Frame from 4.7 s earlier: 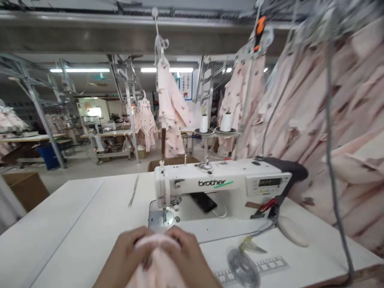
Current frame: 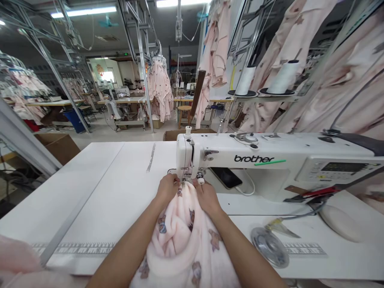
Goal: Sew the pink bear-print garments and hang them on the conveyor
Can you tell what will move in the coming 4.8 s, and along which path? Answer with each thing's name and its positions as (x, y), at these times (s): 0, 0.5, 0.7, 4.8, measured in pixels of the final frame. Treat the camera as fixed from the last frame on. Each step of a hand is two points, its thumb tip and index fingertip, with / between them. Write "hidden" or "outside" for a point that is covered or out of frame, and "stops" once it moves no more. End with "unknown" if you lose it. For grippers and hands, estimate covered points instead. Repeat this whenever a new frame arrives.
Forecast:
pink bear-print garment: (185, 240) (183, 239) (183, 237) (22, 95)

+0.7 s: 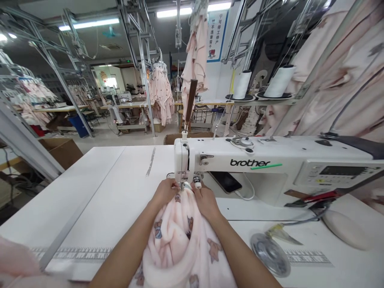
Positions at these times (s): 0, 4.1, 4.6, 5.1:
pink bear-print garment: (183, 242) (29, 105) stops

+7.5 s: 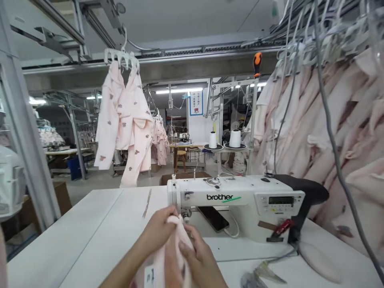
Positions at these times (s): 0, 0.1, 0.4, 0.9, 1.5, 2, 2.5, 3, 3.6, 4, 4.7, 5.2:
pink bear-print garment: (170, 260) (179, 253) (205, 230) (199, 280) outside outside outside outside outside (180, 283) outside outside
left hand: (172, 226)/(176, 226) (180, 229)/(181, 228) (200, 211)/(205, 222) unknown
right hand: (182, 241)/(180, 228) (189, 235)/(184, 235) unknown

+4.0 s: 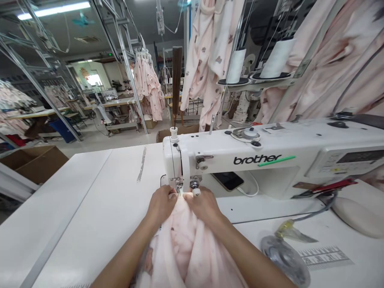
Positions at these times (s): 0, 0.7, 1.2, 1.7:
pink bear-print garment: (185, 248) (186, 256) (184, 258) (182, 231)
left hand: (172, 194)/(175, 195) (172, 193)/(173, 193) (171, 190)/(172, 190) (171, 191)/(175, 187)
right hand: (190, 194)/(189, 197) (189, 192)/(188, 194) (187, 191)/(188, 193) (188, 187)/(187, 191)

